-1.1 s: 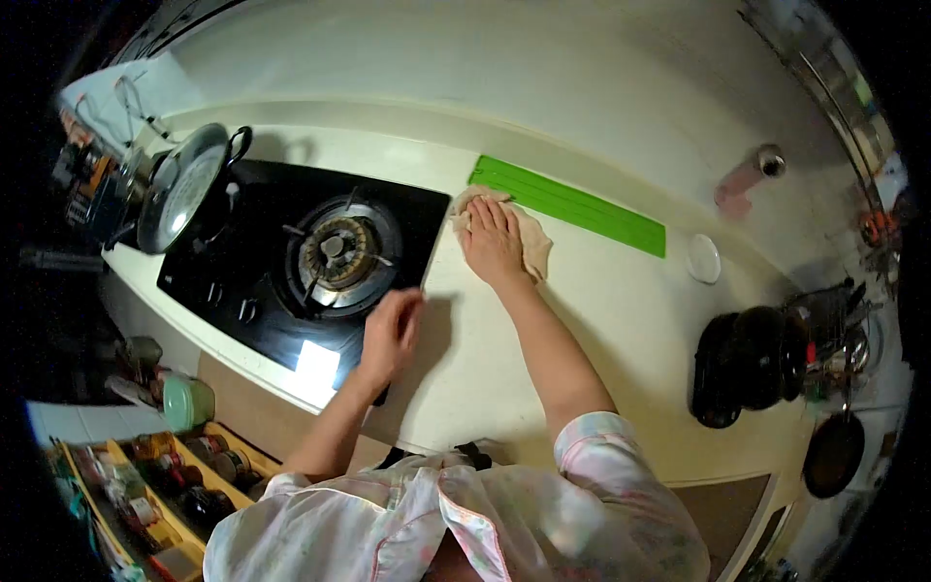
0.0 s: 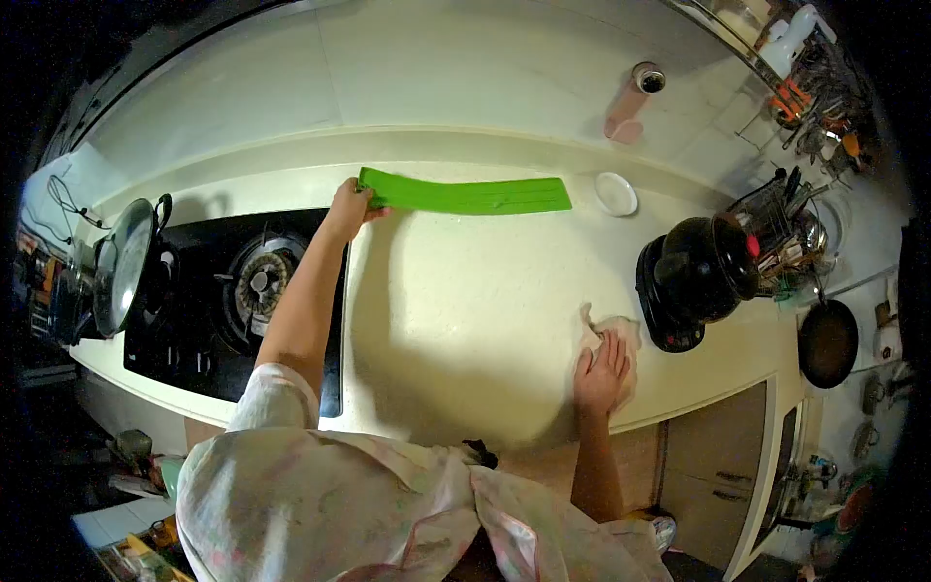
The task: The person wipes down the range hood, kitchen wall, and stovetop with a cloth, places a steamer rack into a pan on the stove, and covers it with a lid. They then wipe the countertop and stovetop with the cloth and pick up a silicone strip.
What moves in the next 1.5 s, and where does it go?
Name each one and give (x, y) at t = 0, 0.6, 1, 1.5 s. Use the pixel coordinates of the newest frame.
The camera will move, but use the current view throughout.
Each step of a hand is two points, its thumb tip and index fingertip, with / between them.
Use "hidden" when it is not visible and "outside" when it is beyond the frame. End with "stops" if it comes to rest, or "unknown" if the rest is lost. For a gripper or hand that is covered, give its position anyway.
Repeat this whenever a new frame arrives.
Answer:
beige cleaning cloth: (611, 346) (608, 373) stops
green silicone strip: (464, 196) (431, 311) (416, 313) (522, 353)
left hand: (370, 187)/(371, 181) (325, 323)/(327, 311) (308, 322)/(312, 311) (405, 333)/(411, 317)
right hand: (589, 351)/(609, 332) (581, 306)/(587, 294) (542, 296)/(551, 295) (646, 376)/(641, 376)

